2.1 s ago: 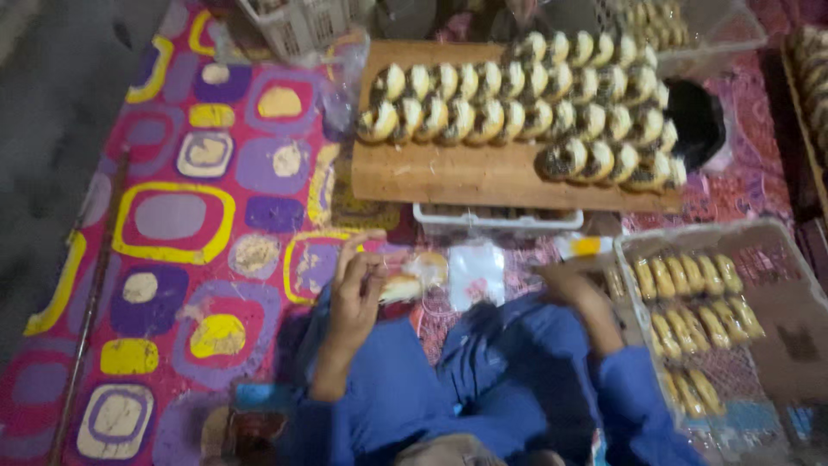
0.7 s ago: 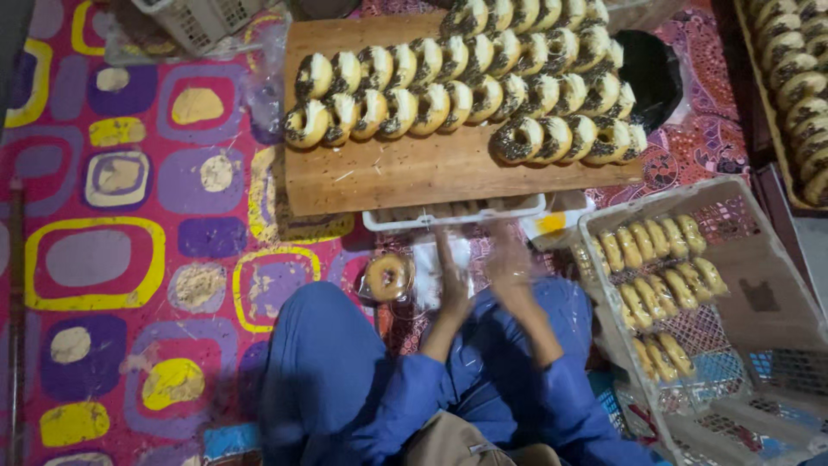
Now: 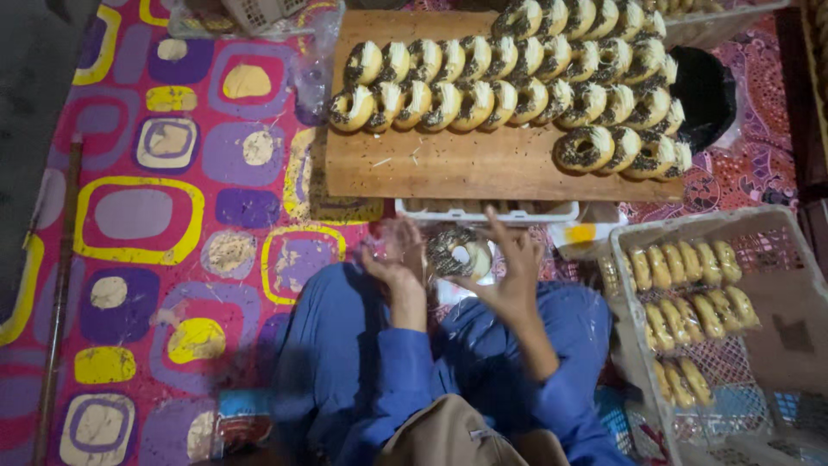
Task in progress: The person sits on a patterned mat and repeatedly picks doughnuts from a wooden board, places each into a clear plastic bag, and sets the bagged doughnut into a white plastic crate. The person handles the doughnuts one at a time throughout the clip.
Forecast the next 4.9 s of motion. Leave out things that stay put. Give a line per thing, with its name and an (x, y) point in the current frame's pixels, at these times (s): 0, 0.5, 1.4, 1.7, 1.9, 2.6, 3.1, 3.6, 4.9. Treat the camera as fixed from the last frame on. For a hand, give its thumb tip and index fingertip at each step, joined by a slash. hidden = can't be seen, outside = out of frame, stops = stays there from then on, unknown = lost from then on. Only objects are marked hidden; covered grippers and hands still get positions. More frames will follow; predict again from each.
bagged doughnut: (410, 271) (410, 271) (410, 271) (410, 271) (408, 273) (401, 278) (397, 281) (356, 354) (700, 376)
bagged doughnut: hidden hidden hidden hidden hidden hidden hidden (358, 373) (682, 385)
sprinkled doughnut: (457, 252) (426, 247) (495, 298) (427, 342) (393, 329) (409, 273) (414, 266) (349, 335) (714, 366)
clear plastic bag: (391, 242) (423, 248) (492, 316) (427, 353) (394, 326) (408, 275) (414, 266) (348, 336) hidden
left hand: (363, 245)/(386, 223) (423, 248)/(440, 227) (485, 343)/(487, 331) (416, 353)/(415, 346) (364, 282)/(366, 278) (399, 274)/(377, 258) (414, 256)/(412, 250) (364, 419)/(305, 327) (458, 341)/(458, 306)
right hand: (452, 278)/(490, 209) (450, 288)/(485, 226) (495, 334)/(502, 323) (507, 312)/(507, 293) (464, 314)/(453, 271) (411, 283)/(436, 274) (402, 272)/(426, 265) (364, 416)/(355, 339) (732, 340)/(765, 331)

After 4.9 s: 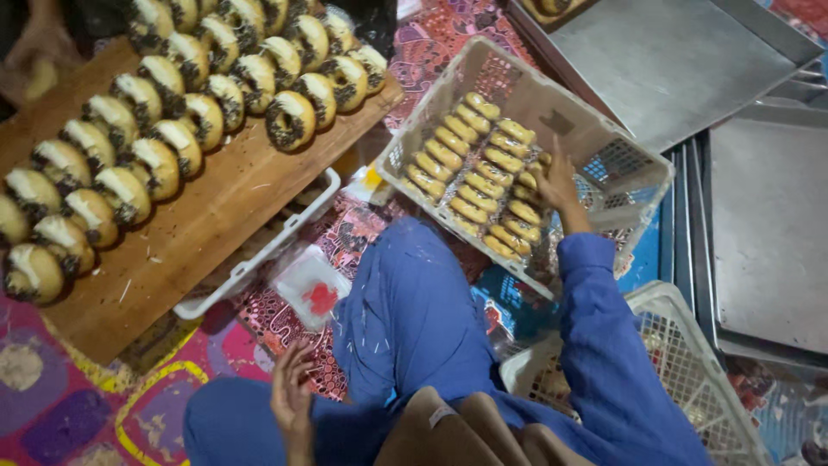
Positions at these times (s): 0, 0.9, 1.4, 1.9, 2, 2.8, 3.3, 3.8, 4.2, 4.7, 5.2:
sprinkled doughnut: (290, 120) (290, 120) (290, 120) (254, 209) (245, 222) (239, 358) (154, 403) (272, 426) outside (190, 417) (237, 350)
clear plastic bag: hidden (308, 291) (293, 286) (198, 329) (204, 317) (213, 364) (163, 386) (279, 396) outside (210, 392) (253, 338)
left hand: (306, 379)/(293, 342) (254, 389)/(238, 380) (295, 294)/(262, 272) (156, 351)/(170, 327) (168, 334)/(179, 314) (187, 374)/(191, 341) (174, 394)/(150, 341) (271, 370)/(253, 362) outside (168, 428)/(173, 427) (237, 340)/(224, 348)
right hand: (522, 169)/(538, 142) (313, 293)/(317, 290) (301, 291)/(283, 250) (287, 178)/(256, 136) (281, 186)/(269, 148) (275, 372)/(261, 306) (233, 402)/(197, 329) (277, 360)/(237, 315) (282, 419)/(259, 426) (233, 369)/(242, 366) (285, 282)/(272, 262)

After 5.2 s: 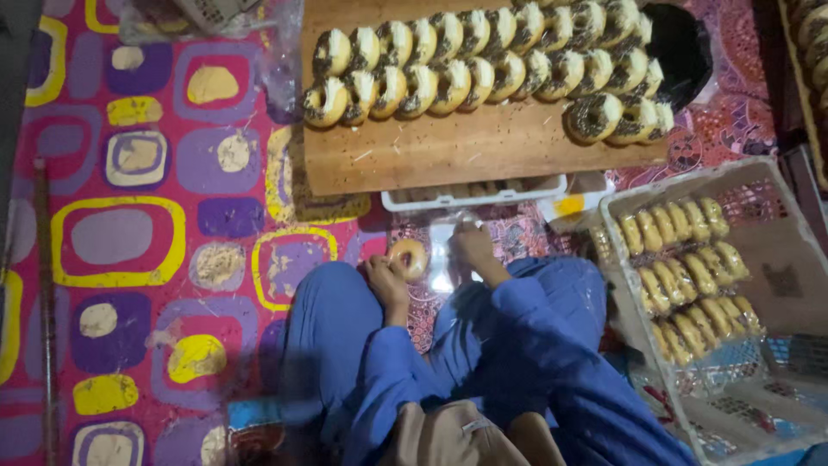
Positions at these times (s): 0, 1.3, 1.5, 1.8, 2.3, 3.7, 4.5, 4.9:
sprinkled doughnut: (406, 259) hidden hidden (409, 304) (409, 304) (409, 304) hidden hidden
sprinkled doughnut: (593, 118) (467, 246) (471, 276) (462, 254) (444, 268) (505, 312) (368, 276) (401, 266)
clear plastic bag: (406, 259) hidden hidden hidden hidden (421, 320) hidden hidden
clear plastic bag: (452, 249) (411, 234) (414, 241) (442, 257) (444, 276) (505, 332) (367, 277) (401, 266)
left hand: (397, 252)/(384, 251) (386, 224)/(395, 209) (393, 232)/(399, 214) (408, 247)/(405, 219) (418, 290)/(425, 218) (498, 337)/(499, 325) (340, 276)/(337, 277) (379, 265)/(375, 267)
right hand: (455, 236)/(458, 215) (467, 272)/(500, 205) (461, 298)/(497, 230) (454, 288)/(492, 219) (459, 295)/(508, 225) (511, 335)/(518, 315) (402, 262)/(401, 257) (444, 247)/(448, 237)

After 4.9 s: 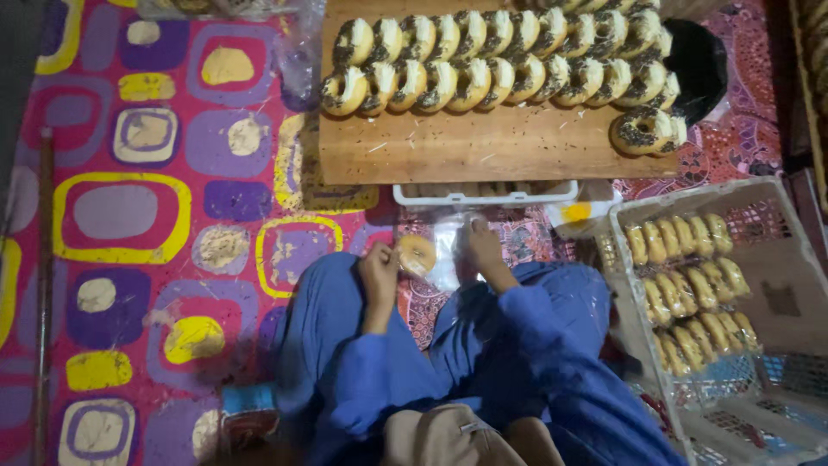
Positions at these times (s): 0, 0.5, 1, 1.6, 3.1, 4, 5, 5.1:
sprinkled doughnut: (640, 131) (640, 131) (644, 115) (515, 168) (444, 239) (530, 303) (382, 278) (374, 251)
clear plastic bag: (455, 246) (517, 236) (414, 223) (394, 221) (443, 240) (518, 325) (382, 273) (374, 252)
left hand: (392, 253)/(387, 255) (519, 254)/(522, 242) (388, 214)/(402, 209) (361, 224)/(383, 211) (440, 246)/(449, 203) (509, 318)/(510, 310) (353, 252)/(354, 255) (347, 247)/(349, 250)
right hand: (457, 238)/(462, 229) (514, 251)/(514, 234) (627, 149)/(651, 80) (505, 198)/(553, 131) (468, 278)/(526, 215) (507, 315)/(516, 303) (411, 246)/(409, 254) (413, 242)/(412, 243)

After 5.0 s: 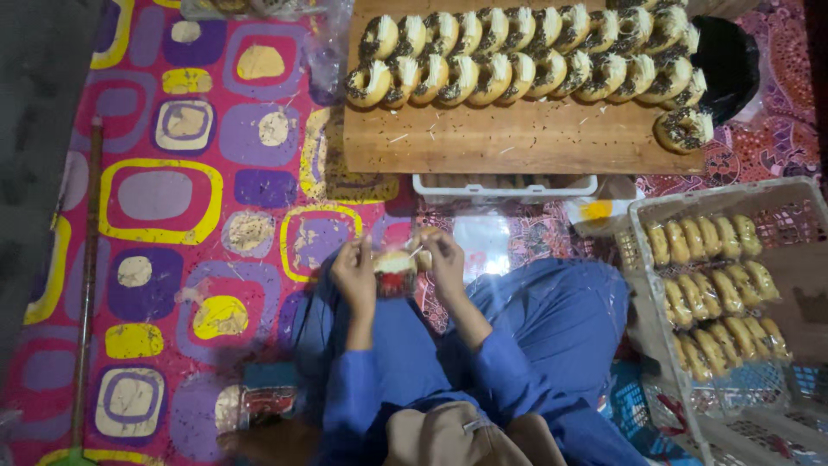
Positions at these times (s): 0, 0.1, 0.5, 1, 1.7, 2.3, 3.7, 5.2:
sprinkled doughnut: (395, 269) (388, 242) (387, 271) (379, 255) (379, 256) (372, 268) (422, 236) (422, 236)
sprinkled doughnut: (682, 129) (682, 129) (682, 129) (682, 129) (682, 129) (682, 129) (682, 129) (442, 202)
clear plastic bag: (395, 264) (388, 242) (386, 264) (377, 250) (378, 251) (371, 270) (449, 229) hidden
clear plastic bag: hidden hidden hidden hidden hidden hidden (493, 176) (431, 214)
left hand: (368, 242)/(369, 246) (363, 237)/(364, 239) (360, 237)/(362, 242) (351, 214)/(353, 217) (352, 225)/(353, 224) (352, 273)/(352, 281) (479, 162)/(486, 156) (442, 222)/(463, 190)
right hand: (425, 240)/(423, 248) (427, 235)/(425, 236) (408, 238)/(403, 232) (403, 217)/(399, 225) (419, 219)/(417, 220) (401, 266)/(399, 274) (615, 193)/(620, 165) (461, 256)/(524, 200)

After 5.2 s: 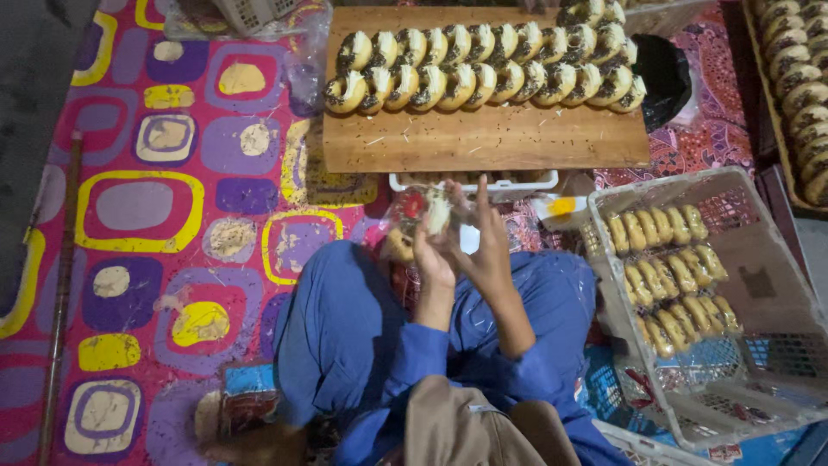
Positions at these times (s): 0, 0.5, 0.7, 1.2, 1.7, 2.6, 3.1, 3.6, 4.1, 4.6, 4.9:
sprinkled doughnut: hidden hidden hidden hidden hidden hidden (529, 345) (692, 362) hidden hidden hidden
sprinkled doughnut: hidden hidden hidden hidden hidden hidden (533, 336) (698, 361) hidden hidden hidden
sprinkled doughnut: (399, 243) (399, 243) (399, 243) (399, 243) (399, 243) (477, 288) (537, 321) (717, 353) hidden hidden hidden
sprinkled doughnut: (424, 211) (493, 282) (485, 240) (422, 273) (373, 262) (409, 246) (527, 316) (703, 356) (657, 365) hidden hidden
clear plastic bag: (418, 210) (493, 281) (488, 253) (428, 270) (371, 257) (410, 238) (547, 301) (741, 340) hidden hidden hidden
left hand: (428, 218)/(445, 191) (483, 243)/(477, 228) (484, 260)/(480, 252) (408, 286)/(403, 282) (342, 252)/(341, 253) (415, 218)/(411, 222) (522, 373)/(532, 274) (643, 348)/(639, 283) (537, 266)/(538, 252) (434, 245)/(432, 234) (387, 252)/(389, 245)
right hand: (447, 246)/(499, 190) (514, 247)/(512, 194) (515, 260)/(503, 239) (502, 248)/(506, 217) (402, 249)/(397, 255) (411, 239)/(425, 241) (527, 363)/(526, 323) (676, 367)/(714, 336) (651, 374)/(673, 348) (668, 314)/(696, 307) (472, 239)/(472, 232)

